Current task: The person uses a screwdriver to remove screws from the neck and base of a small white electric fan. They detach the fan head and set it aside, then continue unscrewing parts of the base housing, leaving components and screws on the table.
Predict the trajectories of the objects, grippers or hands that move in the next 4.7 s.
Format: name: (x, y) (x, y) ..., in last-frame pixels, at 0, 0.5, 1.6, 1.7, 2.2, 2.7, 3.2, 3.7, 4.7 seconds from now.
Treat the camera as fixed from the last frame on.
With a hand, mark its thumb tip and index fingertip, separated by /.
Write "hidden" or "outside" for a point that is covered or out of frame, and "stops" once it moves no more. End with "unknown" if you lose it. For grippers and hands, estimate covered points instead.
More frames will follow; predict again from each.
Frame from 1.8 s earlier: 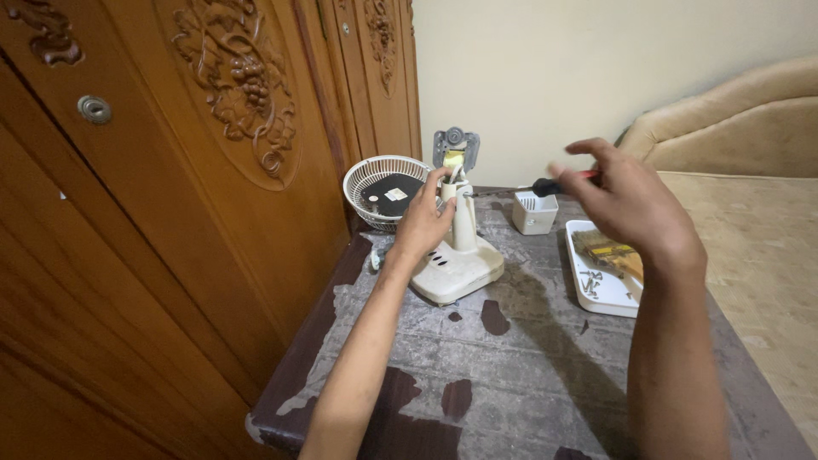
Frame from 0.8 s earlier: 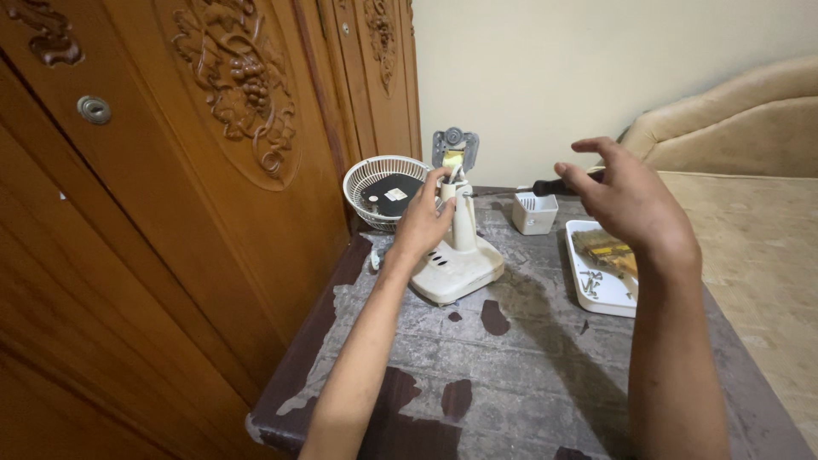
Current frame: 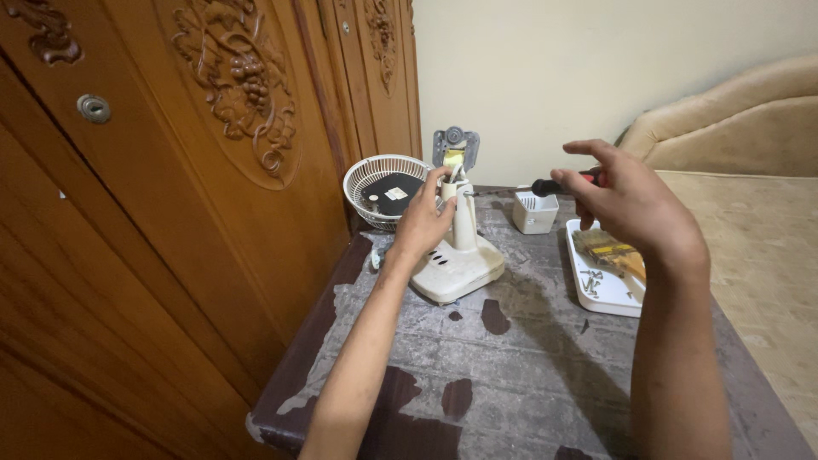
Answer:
red and black screwdriver: (547, 187) (522, 214) (534, 220) (526, 247) (517, 256) hidden hidden hidden (523, 264)
small metal screw: (472, 193) (481, 265) (509, 272) (509, 272) hidden hidden hidden hidden hidden
right hand: (555, 178)/(568, 152) (528, 195)/(539, 188) (547, 224)/(554, 219) (546, 256)/(554, 253) (540, 269)/(539, 259) (508, 279)/(505, 271) (511, 276)/(507, 272) (510, 275)/(508, 272) (588, 250)/(592, 252)

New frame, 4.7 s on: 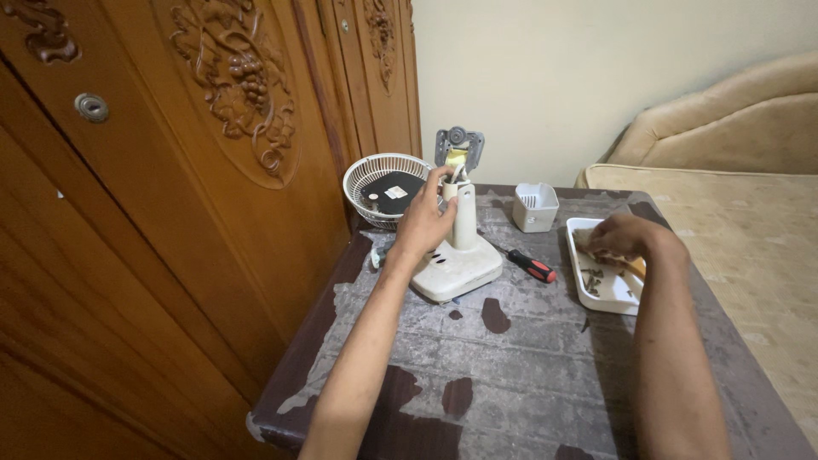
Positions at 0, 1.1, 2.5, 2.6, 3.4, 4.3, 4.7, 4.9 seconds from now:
grey metal fan motor head: (459, 151) (459, 151) (457, 151) (456, 150) (456, 151) (456, 149) (445, 153) (438, 154)
right hand: (590, 248)/(593, 250) (587, 246)/(587, 251) (452, 224)/(476, 180) (453, 226)/(474, 180) (454, 226)/(472, 177) (455, 215)/(471, 175) stops

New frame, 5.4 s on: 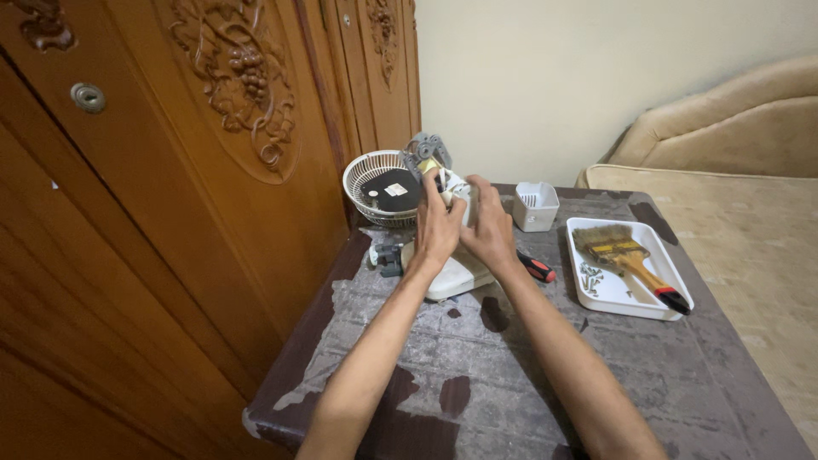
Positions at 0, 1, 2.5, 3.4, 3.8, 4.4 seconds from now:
white fan base with neck: (460, 263) (470, 267) (477, 259) (479, 247) (470, 246) (470, 244)
grey metal fan motor head: (427, 158) (426, 164) (432, 159) (448, 141) (453, 133) (459, 135)
left hand: (456, 197)/(437, 169) (464, 195)/(440, 172) (466, 196)/(444, 169) (473, 185)/(457, 157) (475, 174)/(460, 150) (483, 175)/(468, 150)
right hand: (454, 211)/(471, 177) (469, 234)/(512, 176) (520, 272)/(533, 259) (459, 306)/(458, 255) (485, 299)/(473, 244) (486, 284)/(482, 229)

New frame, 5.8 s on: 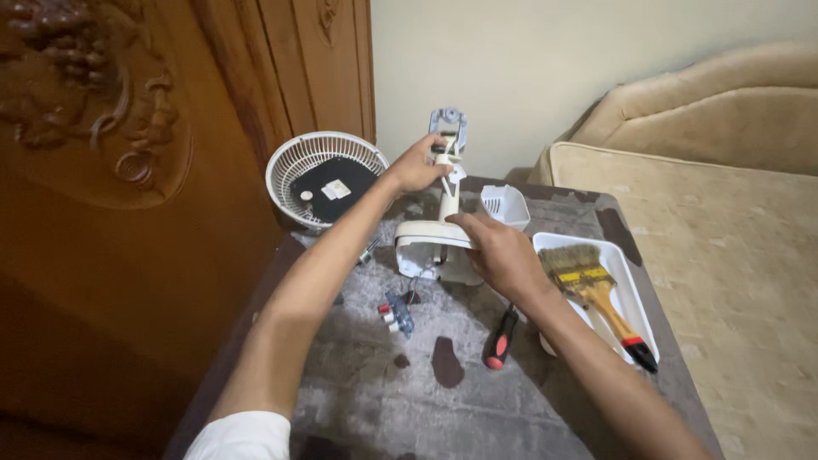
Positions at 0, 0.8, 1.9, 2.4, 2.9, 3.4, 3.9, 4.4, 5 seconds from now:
white fan base with neck: (442, 243) (449, 240) (446, 235) (441, 235) (458, 261) stops
grey metal fan motor head: (447, 134) (452, 155) (452, 159) (458, 186) stops
push-button switch assembly: (396, 314) (396, 314) (396, 314) (396, 314) (396, 314) (433, 294) (463, 236) (460, 227) (487, 237)
left hand: (450, 170)/(447, 147) (454, 175)/(458, 163) (454, 174)/(446, 152) (442, 149)/(443, 148) (419, 143)/(420, 129) (384, 242)/(366, 216) (375, 271)/(359, 247) (379, 281)/(364, 253) (381, 281)/(366, 260)
right hand: (473, 248)/(450, 217) (472, 221)/(457, 195) (467, 206)/(466, 171) (465, 205)/(478, 156) (452, 238)/(456, 220) (425, 301)/(440, 277) (459, 244)/(470, 226) (472, 238)/(476, 219) (478, 267)/(487, 226)

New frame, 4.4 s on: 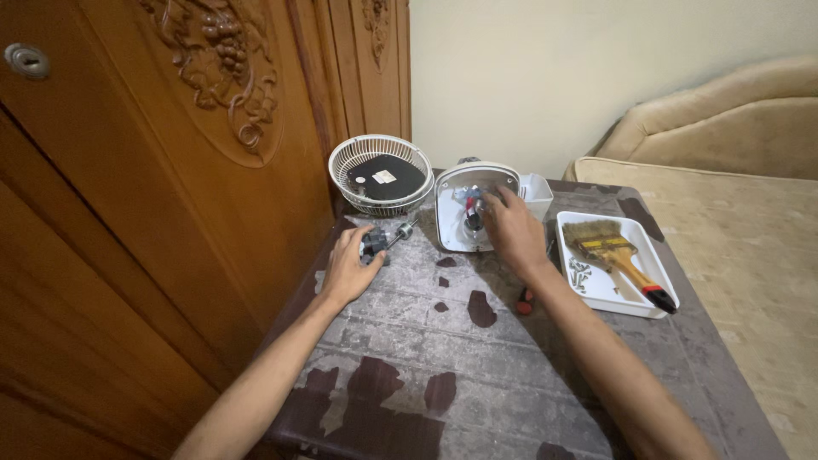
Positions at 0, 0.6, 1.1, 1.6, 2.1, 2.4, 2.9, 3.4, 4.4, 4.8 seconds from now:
red and black screwdriver: (527, 298) (527, 298) (527, 298) (549, 271) hidden hidden (466, 268) (421, 269) (348, 312) (347, 318)
push-button switch assembly: (470, 199) (496, 214) (500, 223) stops
dark grey gearbox with white knob: (373, 245) (372, 248) (377, 248) (419, 267) (419, 266) (407, 260) (396, 257) (377, 250) (341, 284) (338, 289)
left hand: (385, 254)/(370, 226) (387, 255)/(372, 232) (388, 254)/(378, 237) (424, 275)/(415, 257) (420, 276)/(409, 260) (407, 268)/(399, 253) (404, 264)/(400, 245) (397, 244)/(396, 230) (403, 272)/(398, 233) (403, 277)/(399, 239)
right hand: (481, 213)/(487, 195) (486, 243)/(497, 202) (488, 290)/(516, 247) (527, 295)/(534, 285) (499, 288)/(498, 270) (493, 277)/(499, 248) (503, 273)/(500, 270) (498, 275)/(497, 267) (481, 285)/(483, 271) (482, 288)/(484, 275)

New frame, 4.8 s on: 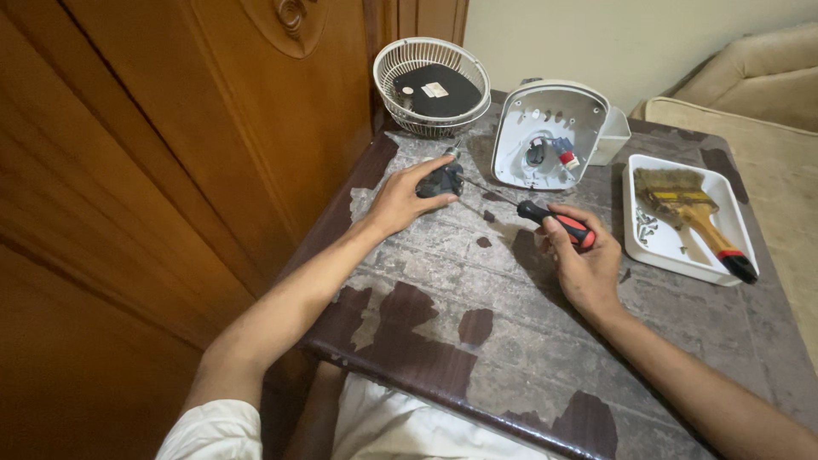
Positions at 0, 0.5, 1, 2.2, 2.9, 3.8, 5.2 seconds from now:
left hand: (454, 202)/(453, 156) (454, 215)/(454, 163) (450, 203)/(448, 168) (441, 192)/(443, 177) stops

